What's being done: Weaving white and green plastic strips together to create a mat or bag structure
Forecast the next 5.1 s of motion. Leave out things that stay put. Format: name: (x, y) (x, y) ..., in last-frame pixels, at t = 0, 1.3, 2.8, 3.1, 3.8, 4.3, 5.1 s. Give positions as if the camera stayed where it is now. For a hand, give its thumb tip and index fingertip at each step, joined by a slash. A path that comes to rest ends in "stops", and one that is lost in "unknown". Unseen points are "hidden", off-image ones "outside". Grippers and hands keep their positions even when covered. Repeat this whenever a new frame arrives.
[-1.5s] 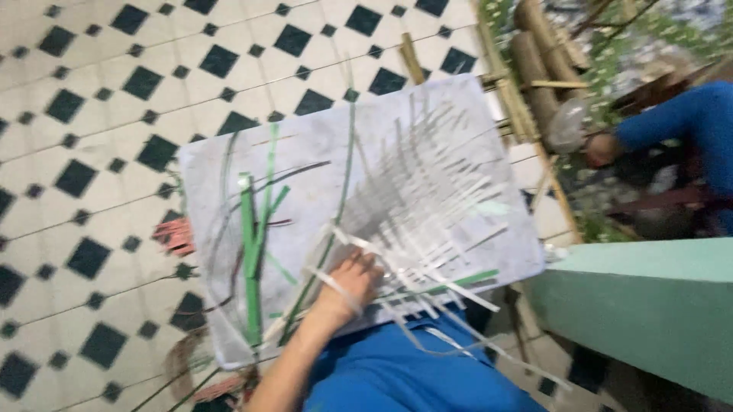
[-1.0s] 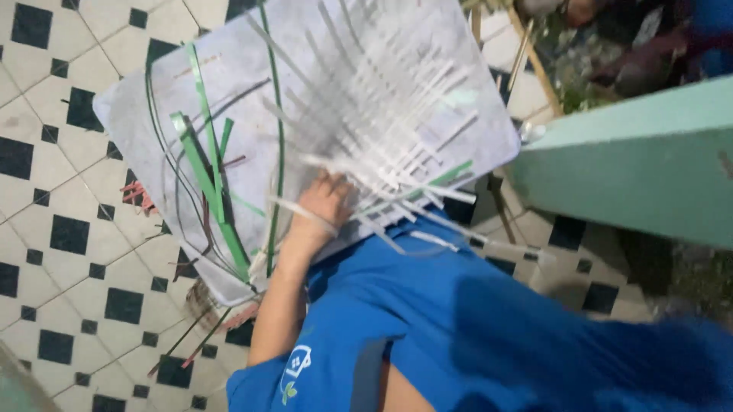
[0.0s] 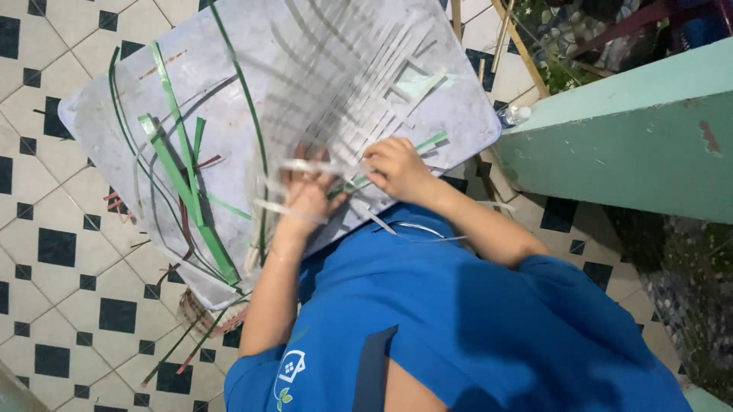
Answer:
white and green woven plastic strip piece: (332, 105) (325, 88) (308, 93) (307, 93) (307, 100) (311, 99) (319, 101)
left hand: (347, 198)/(340, 170) (340, 179)/(330, 153) (341, 178)/(337, 144) (328, 166)/(331, 138) (287, 225)/(289, 224) (350, 166)/(341, 145) (358, 186)/(327, 144)
right hand: (365, 171)/(368, 166) (384, 148)/(378, 137) (372, 177)/(372, 163) (372, 179)/(364, 160) (363, 173)/(360, 159) (366, 183)/(362, 168) (389, 182)/(374, 172)

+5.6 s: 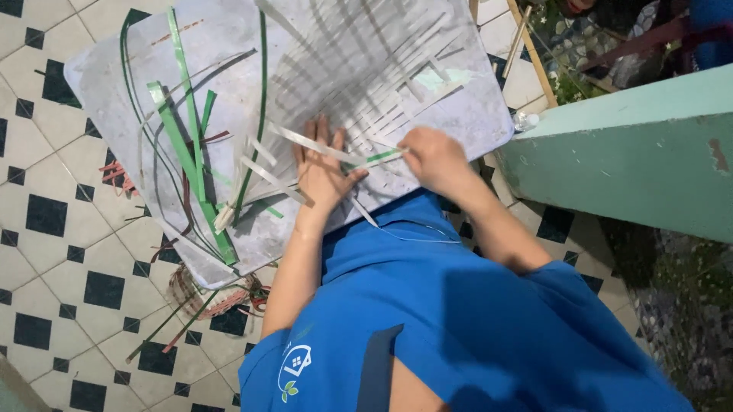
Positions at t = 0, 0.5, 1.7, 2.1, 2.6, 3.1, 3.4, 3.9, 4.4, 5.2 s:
white and green woven plastic strip piece: (344, 82) (337, 78) (361, 106) (351, 97) (361, 93) (369, 92) (373, 91) (359, 95) (369, 97) (358, 96)
left hand: (368, 174)/(343, 131) (376, 169)/(359, 122) (362, 200)/(352, 187) (327, 211)/(322, 210) (282, 182)/(251, 178) (335, 201)/(334, 190) (339, 201)/(331, 182) (334, 199)/(329, 182) (340, 194)/(340, 185) (346, 186)/(339, 181)
right hand: (404, 154)/(400, 147) (384, 155)/(372, 138) (376, 148)/(373, 147) (350, 157)/(351, 152) (349, 156)/(350, 152) (352, 161)/(354, 155) (356, 159)/(357, 155) (381, 170)/(375, 165) (402, 180)/(395, 164) (408, 162)/(408, 152)

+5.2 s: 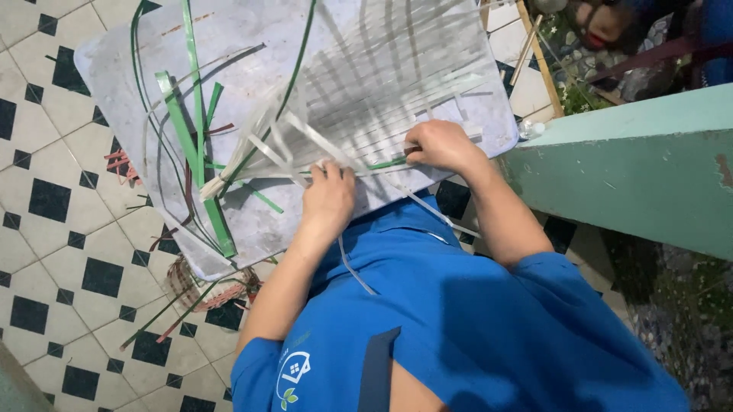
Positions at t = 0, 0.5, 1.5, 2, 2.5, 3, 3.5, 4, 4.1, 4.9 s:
white and green woven plastic strip piece: (364, 94) (364, 91) (354, 83) (351, 79) (349, 81) (344, 84) (343, 86) (350, 84) (349, 85) (345, 87)
left hand: (348, 183)/(341, 178) (370, 181)/(351, 146) (357, 157)/(346, 135) (357, 163)/(342, 143) (359, 162)/(341, 134) (358, 181)/(357, 164) (347, 172)/(352, 150) (356, 173)/(351, 139) (356, 173)/(350, 141) (359, 167)/(351, 135)
right hand: (411, 162)/(412, 152) (409, 152)/(403, 137) (411, 177)/(409, 164) (391, 163)/(387, 153) (402, 152)/(399, 144) (407, 158)/(405, 151) (408, 172)/(414, 167) (405, 172)/(403, 163) stops

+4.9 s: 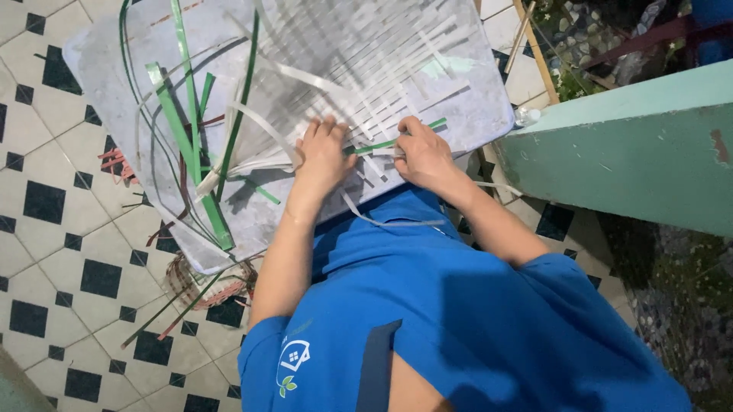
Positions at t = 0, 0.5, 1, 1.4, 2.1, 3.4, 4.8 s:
left hand: (355, 159)/(346, 127) (362, 158)/(351, 137) (364, 159)/(351, 139) (357, 167)/(339, 131) (358, 167)/(350, 135) (358, 157)/(351, 151) (309, 166)/(268, 150)
right hand: (399, 161)/(402, 154) (395, 157)/(394, 148) (400, 157)/(395, 156) (395, 157)/(396, 157) (413, 157)/(389, 155) (380, 163)/(379, 153) (362, 163)/(367, 164)

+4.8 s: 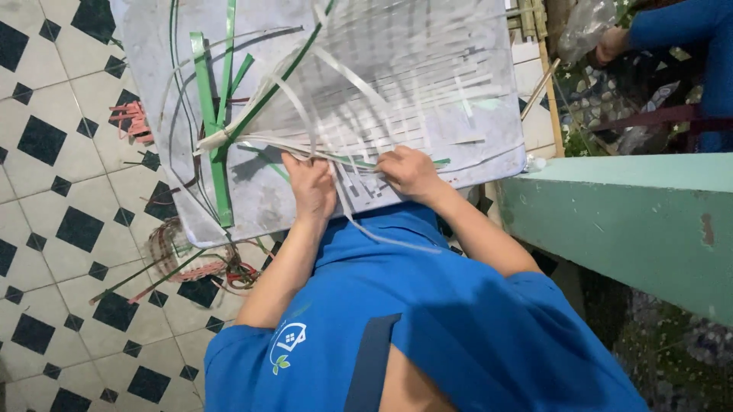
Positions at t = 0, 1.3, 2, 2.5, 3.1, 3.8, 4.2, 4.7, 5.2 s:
white and green woven plastic strip piece: (372, 86) (386, 84) (367, 74) (381, 79) (376, 92) (369, 102) (356, 97) (354, 104) (358, 98)
left hand: (326, 161)/(291, 137) (308, 147)/(292, 144) (313, 145)/(300, 141) (314, 149)/(300, 142) (295, 137)/(282, 125) (359, 168)/(332, 140) (305, 142)/(301, 123) (306, 149)/(309, 133) (314, 150)/(317, 135)
right hand: (377, 170)/(381, 172) (373, 146)/(378, 142) (350, 148)/(345, 133) (332, 142)/(331, 128) (388, 162)/(382, 146) (364, 118)/(373, 87) (353, 158)/(351, 132) (350, 152)/(344, 123) (351, 152)/(347, 123)

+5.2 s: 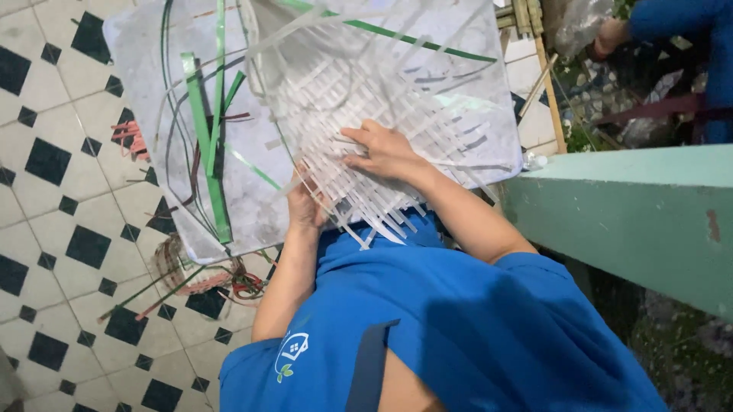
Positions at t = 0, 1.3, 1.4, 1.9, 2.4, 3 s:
white and green woven plastic strip piece: (349, 109) (351, 113) (353, 113) (355, 110) (362, 117) (364, 113)
left hand: (308, 162)/(311, 146) (323, 189)/(322, 162) (324, 187)/(320, 161) (328, 178)/(334, 171) (311, 189)/(337, 177) (324, 192)/(345, 182)
right hand: (345, 162)/(340, 134) (346, 162)/(342, 133) (346, 163)/(342, 133) (347, 187)/(342, 141) (358, 200)/(354, 145) (358, 192)/(348, 150)

